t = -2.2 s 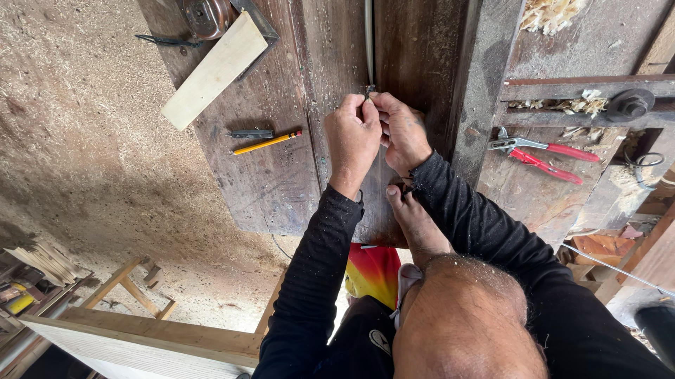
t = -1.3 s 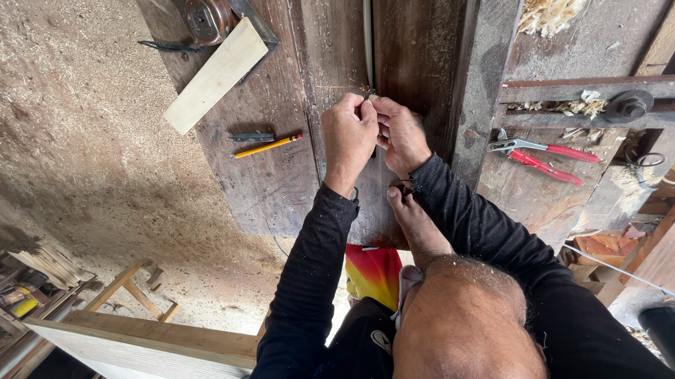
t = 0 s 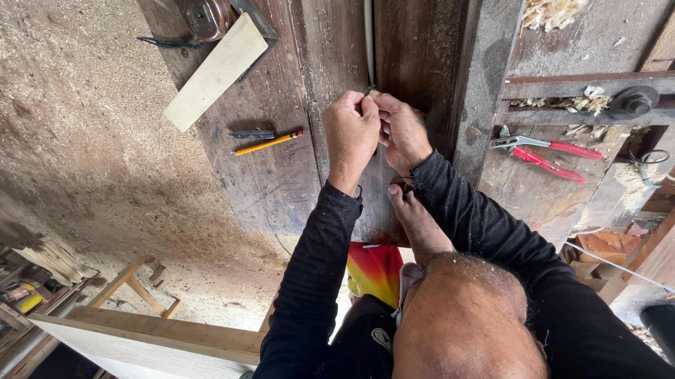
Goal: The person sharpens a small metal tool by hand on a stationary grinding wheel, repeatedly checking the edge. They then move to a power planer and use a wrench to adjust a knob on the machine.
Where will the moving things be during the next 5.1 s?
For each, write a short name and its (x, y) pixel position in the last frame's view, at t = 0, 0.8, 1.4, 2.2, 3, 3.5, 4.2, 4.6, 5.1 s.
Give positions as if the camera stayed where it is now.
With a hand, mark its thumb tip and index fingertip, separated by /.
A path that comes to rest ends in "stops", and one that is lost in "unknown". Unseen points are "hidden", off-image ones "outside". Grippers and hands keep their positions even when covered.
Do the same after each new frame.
small dark metal cutting bit: (369, 92) (368, 91) (365, 178) (357, 183) (368, 99) (369, 95) (369, 92) (368, 92) (365, 123)
left hand: (369, 97)/(370, 104) (369, 96)/(368, 105) (364, 192)/(359, 176) (359, 196)/(352, 179) (367, 112)/(364, 101) (367, 104)/(364, 96) (368, 99)/(365, 95) (368, 99)/(366, 94) (360, 142)/(358, 122)
right hand: (378, 94)/(369, 101) (377, 94)/(368, 101) (377, 179)/(371, 170) (370, 181)/(363, 171) (378, 102)/(369, 108) (376, 98)/(368, 105) (376, 95)/(368, 102) (375, 96)/(367, 101) (378, 128)/(365, 124)

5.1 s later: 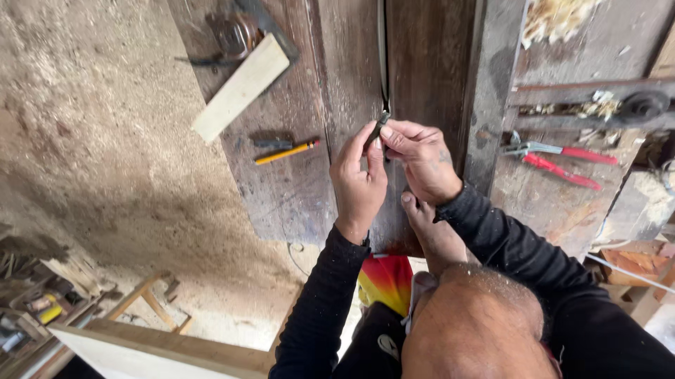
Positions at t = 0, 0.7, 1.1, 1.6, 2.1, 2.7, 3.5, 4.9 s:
small dark metal cutting bit: (379, 126) (370, 181) (369, 183) (371, 176) (377, 152) (382, 113) (383, 102) (384, 100)
left hand: (374, 143)/(372, 125) (371, 187)/(359, 177) (371, 185)/(359, 177) (372, 181)/(371, 166) (379, 167)/(373, 156) (379, 128)/(375, 117) (381, 115)/(377, 106) (384, 114)/(380, 107)
right hand: (391, 132)/(379, 129) (379, 183)/(369, 172) (376, 185)/(365, 174) (377, 187)/(371, 166) (377, 163)/(376, 150) (386, 117)/(377, 118) (387, 106)/(379, 116) (389, 103)/(385, 118)

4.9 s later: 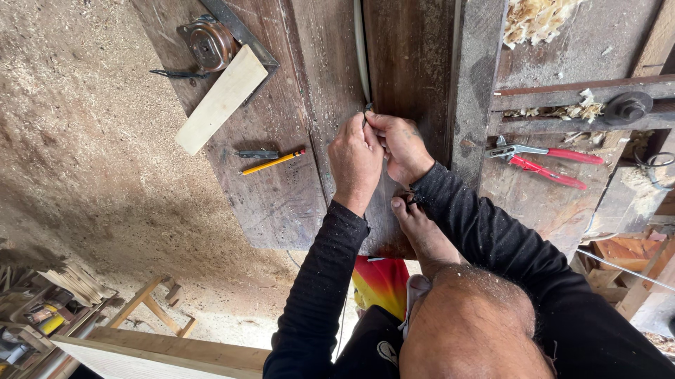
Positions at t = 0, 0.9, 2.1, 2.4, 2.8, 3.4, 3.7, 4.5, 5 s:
small dark metal cutting bit: (367, 109) (366, 110) (365, 113) (365, 111) (363, 114) (363, 139) (361, 188) (348, 220) (355, 176)
left hand: (367, 124)/(363, 117) (367, 124)/(364, 119) (366, 124)/(365, 114) (365, 122)/(363, 118) (364, 120)/(362, 115) (358, 156)/(354, 142) (361, 201)/(349, 193) (354, 223)/(338, 217) (359, 188)/(349, 180)
right hand: (372, 112)/(368, 127) (371, 112)/(368, 128) (373, 112)/(364, 122) (371, 111)/(365, 126) (370, 111)/(366, 127) (367, 144)/(355, 145) (367, 197)/(353, 184) (355, 228)/(340, 215) (362, 178)/(348, 174)

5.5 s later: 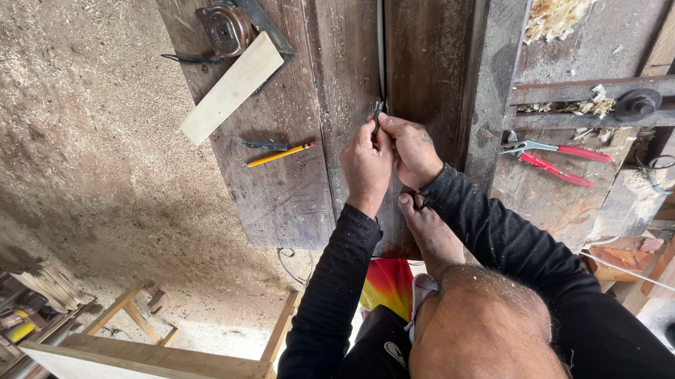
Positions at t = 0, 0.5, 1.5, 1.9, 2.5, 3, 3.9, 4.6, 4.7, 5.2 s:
small dark metal cutting bit: (377, 113) (381, 104) (383, 114) (388, 142) (387, 133) (389, 125) (382, 104) (380, 102) (382, 110) (403, 152)
left hand: (382, 127)/(378, 123) (384, 118)/(381, 117) (385, 130)/(382, 124) (392, 151)/(382, 145) (390, 147)/(384, 140) (391, 142)/(385, 129) (386, 119)/(382, 113) (384, 120)/(380, 112) (383, 127)/(377, 115) (398, 180)/(390, 174)
right hand: (386, 115)/(371, 122) (388, 106)/(374, 113) (389, 118)/(375, 122) (393, 145)/(380, 141) (391, 139)/(378, 137) (389, 134)/(384, 127) (386, 111)/(376, 112) (384, 112)/(374, 112) (383, 119)/(372, 116) (405, 156)/(396, 144)

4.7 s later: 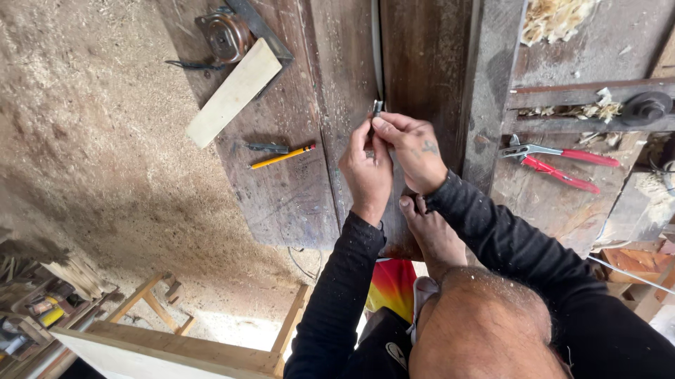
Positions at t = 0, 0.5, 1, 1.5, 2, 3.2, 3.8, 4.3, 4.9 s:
small dark metal cutting bit: (377, 112) (393, 157) (406, 276) (432, 307) (430, 326) (422, 321) (417, 288) (343, 138) (360, 93)
left hand: (378, 129)/(372, 117) (388, 186)/(379, 181) outside (404, 346)/(410, 321) (434, 363)/(437, 333) (425, 343)/(426, 324) (420, 314)/(426, 285) (345, 149)/(344, 134) (354, 95)/(351, 89)
right hand: (378, 120)/(368, 117) (397, 160)/(388, 148) (410, 288)/(400, 268) (436, 321)/(431, 306) (433, 327)/(420, 312) (428, 327)/(408, 302) (427, 295)/(417, 283) (467, 223)/(465, 221) (509, 206)/(510, 206)

